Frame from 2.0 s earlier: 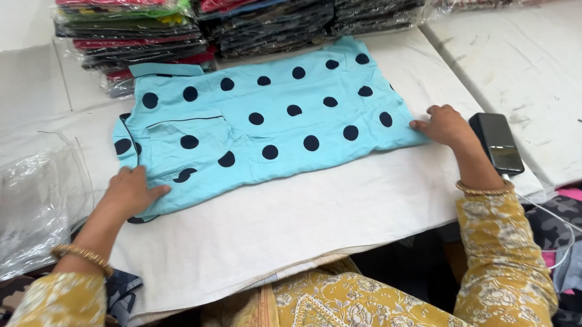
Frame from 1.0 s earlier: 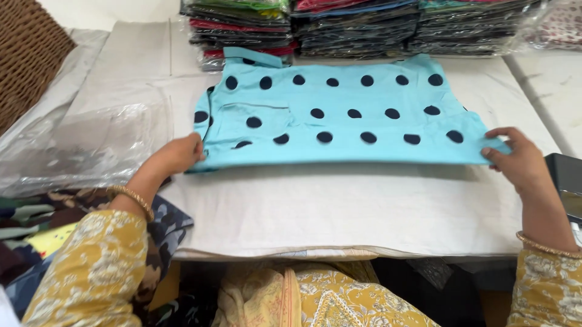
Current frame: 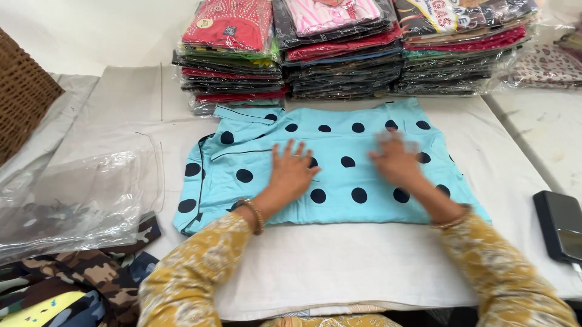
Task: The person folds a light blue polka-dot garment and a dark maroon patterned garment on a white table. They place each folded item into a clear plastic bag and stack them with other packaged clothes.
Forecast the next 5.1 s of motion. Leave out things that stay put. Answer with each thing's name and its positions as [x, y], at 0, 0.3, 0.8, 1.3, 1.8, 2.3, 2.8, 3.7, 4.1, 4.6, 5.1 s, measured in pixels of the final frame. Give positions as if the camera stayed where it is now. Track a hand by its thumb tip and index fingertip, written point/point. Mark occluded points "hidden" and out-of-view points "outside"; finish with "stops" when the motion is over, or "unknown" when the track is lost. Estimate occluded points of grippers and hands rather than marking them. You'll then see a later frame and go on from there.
light blue polka-dot garment: [329, 168] [330, 164] [324, 170] [319, 169] [324, 161] [320, 176] [320, 178] [325, 174] [321, 169] [322, 163] [333, 173]
left hand: [318, 170]/[310, 151] [331, 178]/[325, 154] [243, 117]/[225, 112] [218, 98]/[219, 99] [221, 84]/[218, 81] [206, 165]/[206, 171] [203, 139]/[194, 129] [206, 140]/[209, 130] [214, 134]/[212, 126] [255, 146]/[250, 129] [209, 119]/[229, 126]
right hand: [371, 154]/[379, 135] [330, 171]/[330, 150] [411, 109]/[418, 102] [407, 109]/[410, 99] [416, 104]/[417, 94] [435, 168]/[431, 160] [406, 151]/[406, 136] [434, 132]/[435, 133] [440, 115]/[437, 109] [408, 130]/[413, 118] [437, 142]/[442, 127]

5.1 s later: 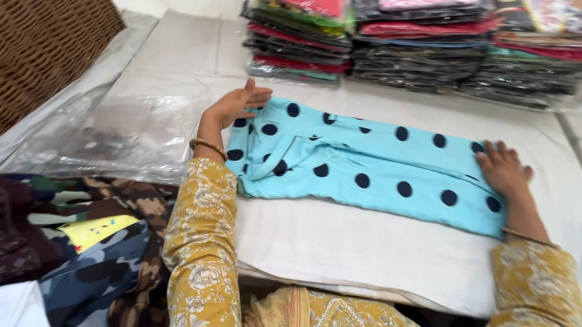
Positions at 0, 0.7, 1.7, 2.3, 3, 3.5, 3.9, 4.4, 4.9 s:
light blue polka-dot garment: [364, 163] [349, 166] [349, 155] [351, 164] [346, 166] [319, 163] [310, 161] [306, 163] [304, 160]
left hand: [254, 80]/[269, 92] [291, 141]/[293, 125] [221, 130]/[218, 111] [249, 157]/[253, 142] [316, 176]/[319, 147] [314, 175]/[317, 145] [379, 234]/[396, 199] [413, 221]/[437, 216] [404, 214]/[409, 210]
right hand: [479, 154]/[487, 141] [452, 152]/[458, 135] [441, 146]/[449, 131] [447, 151]/[453, 137] [473, 178]/[499, 179] [387, 141]/[390, 142] [386, 157]/[386, 134] [424, 151]/[407, 137] [404, 134]/[404, 121]

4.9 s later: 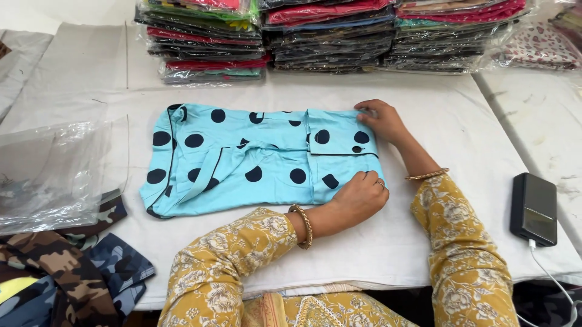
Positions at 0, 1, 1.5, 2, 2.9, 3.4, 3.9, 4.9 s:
light blue polka-dot garment: [266, 160] [274, 158] [279, 147] [236, 150] [267, 88] [338, 64] [318, 138] [326, 130]
left hand: [371, 196]/[375, 191] [397, 203]/[411, 190] [397, 162]/[383, 150] [179, 172]/[171, 162] [167, 88]/[152, 61] [260, 58]/[265, 41] [262, 140]/[264, 138] [330, 161]/[319, 117]
right hand: [359, 116]/[358, 104] [391, 120]/[378, 112] [384, 92]/[376, 89] [196, 90]/[192, 86] [342, 12]/[341, 1] [417, 50]/[419, 41] [395, 142]/[388, 137] [324, 131]/[336, 129]

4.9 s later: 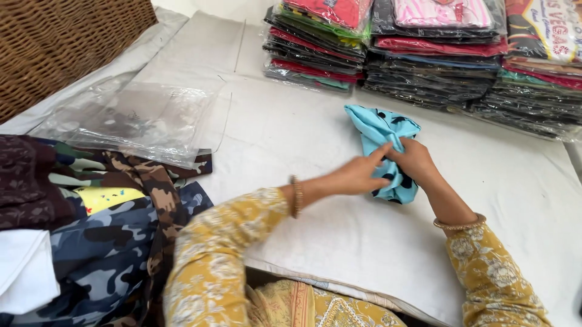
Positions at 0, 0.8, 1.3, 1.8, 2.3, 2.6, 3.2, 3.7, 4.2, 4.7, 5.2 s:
light blue polka-dot garment: [387, 150] [456, 133] [392, 184] [381, 178] [395, 143] [381, 139] [375, 165] [379, 158] [369, 149] [371, 155] [378, 164]
clear plastic bag: hidden [319, 147] [300, 130] [311, 111] [389, 91] [394, 106] [355, 128] [375, 137] [369, 133] [381, 153] [393, 163]
left hand: [384, 178]/[384, 135] [361, 201]/[360, 187] [333, 170]/[339, 150] [325, 150]/[346, 137] [365, 163]/[394, 143] [375, 227]/[386, 193] [396, 183]/[437, 167] [419, 202]/[434, 192] [435, 160]/[433, 159] [437, 203]/[440, 198] [410, 231]/[441, 211]
right hand: [383, 151]/[394, 153] [464, 130]/[466, 127] [410, 181]/[405, 171] [389, 174]/[385, 170] [413, 148]/[405, 145] [409, 149]/[409, 138] [394, 176]/[389, 167] [404, 167]/[400, 159] [376, 165]/[381, 156] [392, 161]/[385, 145] [416, 168]/[411, 150]

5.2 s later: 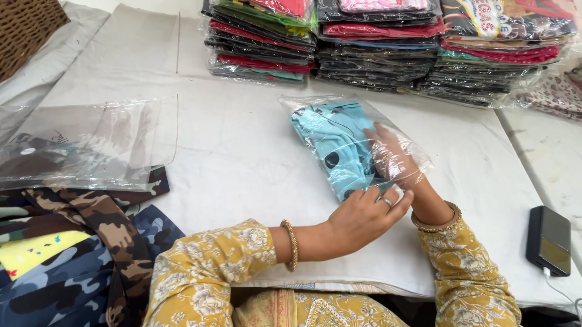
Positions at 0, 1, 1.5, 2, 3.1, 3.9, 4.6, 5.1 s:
clear plastic bag: [355, 145] [340, 152] [341, 145] [347, 147] [339, 152] stops
left hand: [381, 211]/[408, 188] [286, 125]/[277, 108] [279, 118]/[276, 107] [277, 114]/[273, 106] [285, 122]/[277, 108] [285, 127]/[282, 110] [276, 120]/[269, 110] [272, 123]/[268, 110]
right hand: [374, 147]/[368, 129] [331, 166]/[316, 159] [295, 126]/[299, 124] [303, 107]/[302, 104] [331, 130]/[341, 113] [327, 118]/[334, 103] [309, 191]/[297, 174] [312, 161]/[305, 152]

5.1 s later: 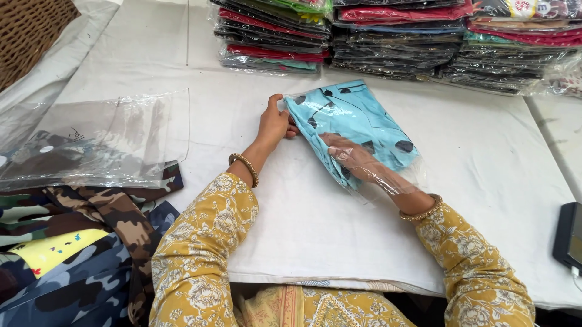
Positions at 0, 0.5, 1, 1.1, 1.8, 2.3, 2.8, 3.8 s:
light blue polka-dot garment: [350, 132] [346, 130] [343, 132] [343, 132] [346, 136] [338, 134] [311, 108] [341, 127]
clear plastic bag: [355, 139] [351, 142] [348, 142] [348, 143] [351, 146] [342, 146] [307, 119] [340, 135]
left hand: [286, 110]/[282, 96] [313, 126]/[313, 115] [315, 120]/[314, 108] [317, 123]/[313, 108] [292, 110]/[280, 93] [303, 126]/[293, 101] [305, 78]/[295, 30] [290, 164]/[315, 141]
right hand: [329, 148]/[321, 140] [315, 163]/[305, 144] [375, 166]/[387, 138] [369, 168]/[389, 144] [369, 248]/[359, 227] [365, 123]/[373, 101] [411, 102]/[400, 101] [396, 166]/[392, 149]

